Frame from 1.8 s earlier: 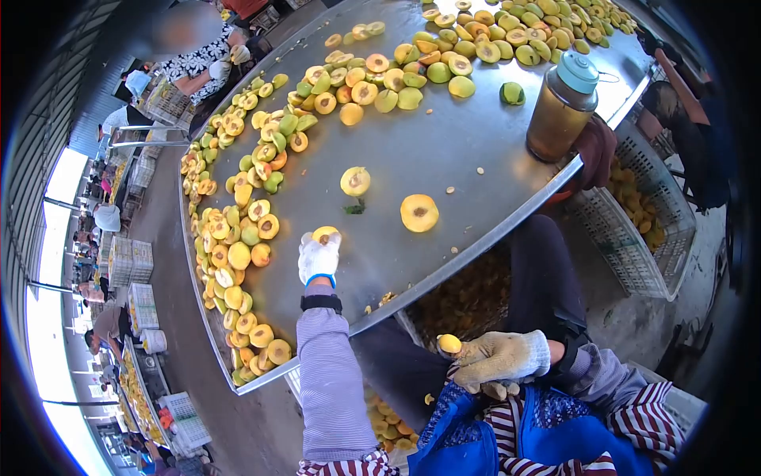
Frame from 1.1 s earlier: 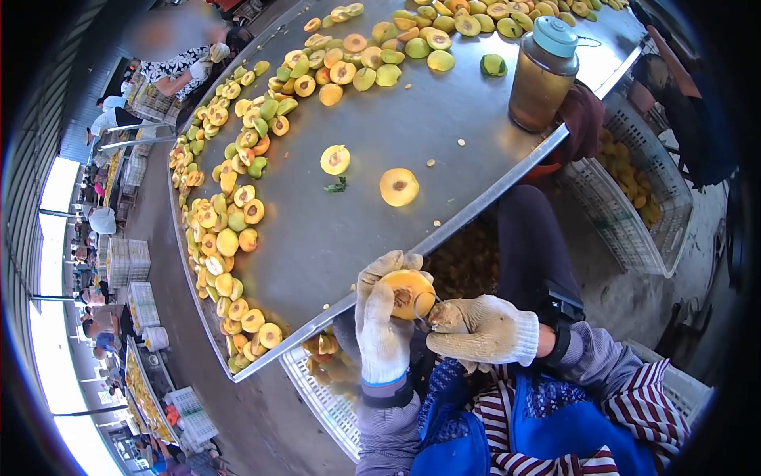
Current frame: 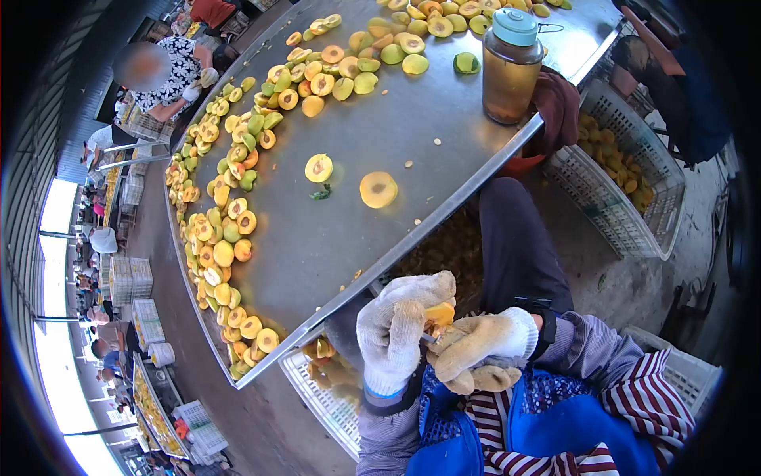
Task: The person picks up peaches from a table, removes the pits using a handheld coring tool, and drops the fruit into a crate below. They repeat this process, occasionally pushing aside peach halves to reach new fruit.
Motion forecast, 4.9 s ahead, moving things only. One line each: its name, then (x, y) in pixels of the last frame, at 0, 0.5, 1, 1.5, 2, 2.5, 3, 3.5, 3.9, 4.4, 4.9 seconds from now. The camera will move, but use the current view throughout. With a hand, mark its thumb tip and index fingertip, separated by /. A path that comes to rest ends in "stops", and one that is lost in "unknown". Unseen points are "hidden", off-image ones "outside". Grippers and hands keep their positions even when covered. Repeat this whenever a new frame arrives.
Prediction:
metal loop coring tool: (433, 340) (440, 336) (430, 303) (439, 267) (443, 302) (456, 303) (447, 304) hidden hidden hidden hidden
orange peach half: (438, 315) (351, 333) hidden hidden hidden hidden hidden hidden hidden hidden hidden
large orange peach half: (378, 189) (378, 189) (379, 187) (415, 248) (430, 278) (450, 281) (440, 276) (427, 279) (417, 281) (405, 284) hidden
left hand: (412, 308)/(438, 294) (316, 324)/(336, 304) (391, 186)/(354, 179) (394, 233)/(393, 213) (410, 281)/(405, 247) (437, 267)/(434, 242) (426, 262)/(425, 242) (450, 279)/(434, 257) (437, 273)/(421, 254) (413, 272)/(387, 241) (436, 280)/(407, 246)
right hand: (440, 360)/(459, 379) (458, 352)/(473, 386) (435, 341)/(454, 353) (434, 302)/(435, 303) (439, 333)/(451, 350) (451, 338)/(468, 358) (437, 331)/(450, 349) (455, 343)/(462, 351) (448, 329)/(451, 335) (432, 342)/(449, 362) (436, 347)/(454, 363)

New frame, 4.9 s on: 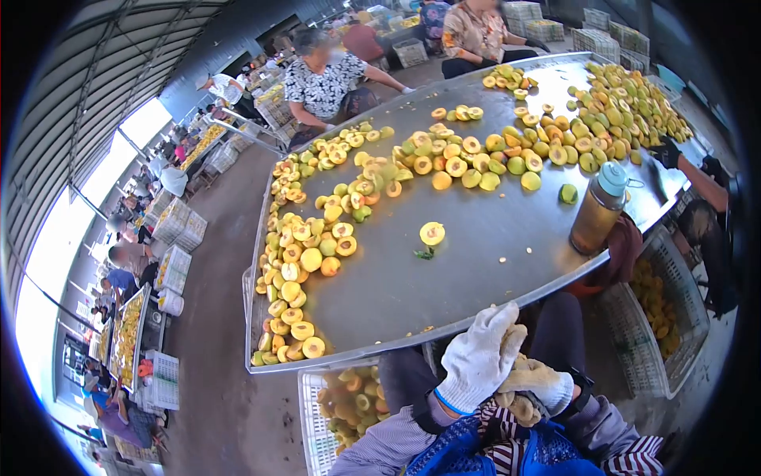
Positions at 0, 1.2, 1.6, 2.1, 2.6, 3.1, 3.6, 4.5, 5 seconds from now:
metal loop coring tool: hidden hidden hidden (517, 361) (507, 369) (510, 381) (477, 416) (445, 415) (483, 379)
large orange peach half: hidden hidden (529, 329) (522, 334) (520, 342) (514, 353) (479, 362) hidden hidden
left hand: (520, 331)/(512, 303) (528, 324)/(524, 304) (531, 331)/(532, 310) (527, 330)/(527, 307) (506, 331)/(517, 317) (509, 354)/(516, 324) (450, 338)/(489, 331) (416, 419)/(409, 388) (444, 365)/(436, 340)
right hand: (499, 381)/(505, 398) (501, 376)/(506, 395) (510, 378)/(514, 396) (509, 380)/(506, 397) (507, 389)/(493, 393) (508, 402)/(501, 411) (485, 437)/(481, 449) (437, 438)/(450, 443) (475, 398)/(483, 403)

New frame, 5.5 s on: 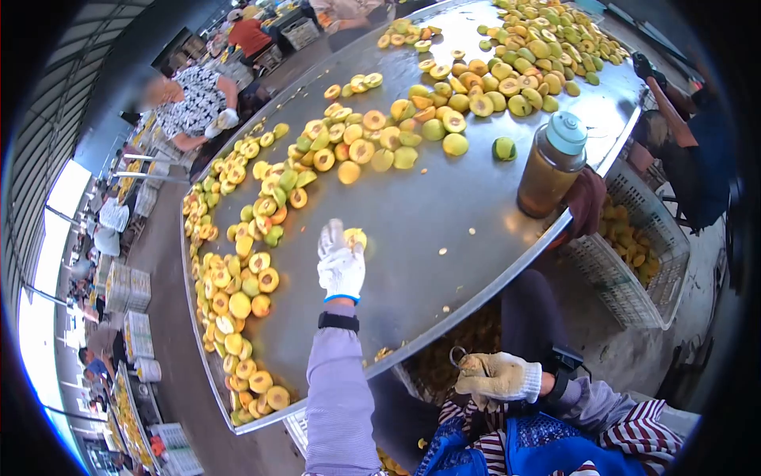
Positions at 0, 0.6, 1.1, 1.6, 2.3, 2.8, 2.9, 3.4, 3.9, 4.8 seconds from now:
metal loop coring tool: (464, 359) (452, 360) (465, 376) (451, 407) (468, 419) (477, 419) (479, 417) (471, 426) (460, 426) (421, 305)
yellow peach half: (354, 240) (415, 330) (433, 371) (422, 390) (457, 397) (477, 390) (481, 393) (477, 410) hidden hidden
left hand: (359, 245)/(341, 227) (423, 328)/(416, 298) (439, 384)/(435, 347) (400, 406)/(418, 367) (454, 420)/(456, 380) (479, 390)/(485, 374) (485, 392)/(489, 376) (453, 418)/(486, 395) (351, 426)/(354, 412) (221, 349)/(211, 349)
right hand: (458, 388)/(464, 385) (451, 393)/(450, 381) (460, 409)/(458, 391) (449, 437)/(445, 415) (463, 452)/(470, 457) (476, 448)/(481, 455) (478, 443)/(480, 452) (485, 455)/(480, 467) (470, 456)/(482, 460) (420, 330)/(426, 336)

